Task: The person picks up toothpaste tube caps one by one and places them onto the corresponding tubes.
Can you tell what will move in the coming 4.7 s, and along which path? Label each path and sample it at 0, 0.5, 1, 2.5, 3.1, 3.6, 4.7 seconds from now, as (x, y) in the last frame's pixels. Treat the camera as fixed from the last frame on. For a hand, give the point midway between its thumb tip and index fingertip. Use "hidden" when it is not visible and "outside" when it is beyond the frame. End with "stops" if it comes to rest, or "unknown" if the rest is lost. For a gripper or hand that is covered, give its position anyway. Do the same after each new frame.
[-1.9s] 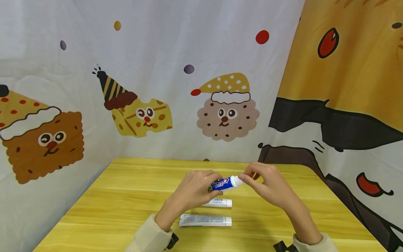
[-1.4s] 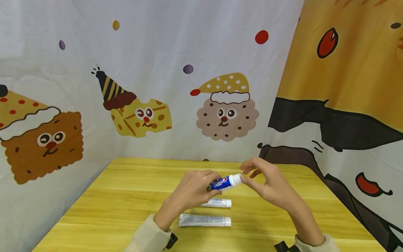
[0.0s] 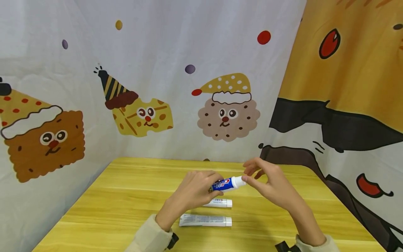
right hand: (244, 175) (241, 183) (242, 181) (241, 185) (240, 183) (239, 183) (231, 185)

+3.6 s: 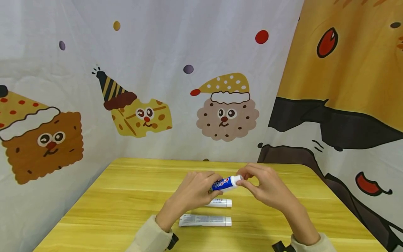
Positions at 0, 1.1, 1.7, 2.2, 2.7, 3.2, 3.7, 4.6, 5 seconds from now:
large white toothpaste cap: (238, 180) (238, 182) (240, 180) (242, 178) (236, 180) (231, 188) stops
left hand: (224, 189) (224, 189) (221, 194) (216, 188) (213, 186) (209, 193) (210, 192) (213, 180) (212, 182)
right hand: (239, 183) (231, 185) (231, 184) (233, 183) (231, 184) (227, 190) (227, 191) (235, 182) (237, 183)

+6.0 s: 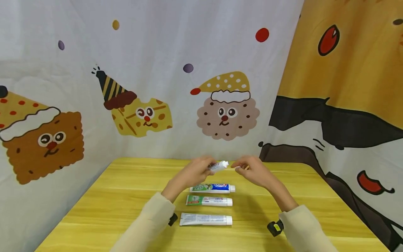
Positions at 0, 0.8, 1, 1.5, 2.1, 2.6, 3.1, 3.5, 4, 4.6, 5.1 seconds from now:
small white and green toothpaste tube: (213, 168) (216, 183) stops
small white toothpaste cap: (238, 167) (242, 181) (243, 179) (240, 179) stops
left hand: (217, 170) (222, 184) (224, 187) stops
right hand: (235, 169) (243, 182) (245, 180) (242, 181) stops

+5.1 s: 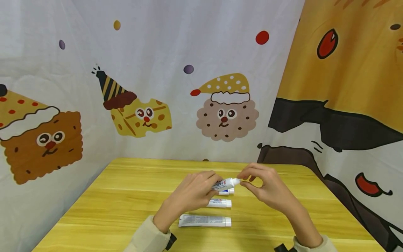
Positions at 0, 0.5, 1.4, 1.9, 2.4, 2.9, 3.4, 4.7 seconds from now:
small white and green toothpaste tube: (217, 186) (217, 186) (217, 186) (217, 186) (217, 186) (218, 186) (218, 187) (219, 178)
small white toothpaste cap: (238, 181) (237, 181) (237, 181) (238, 181) (237, 181) (237, 181) (238, 182) (240, 173)
right hand: (241, 183) (240, 183) (240, 182) (240, 182) (240, 182) (239, 182) (238, 184) (233, 176)

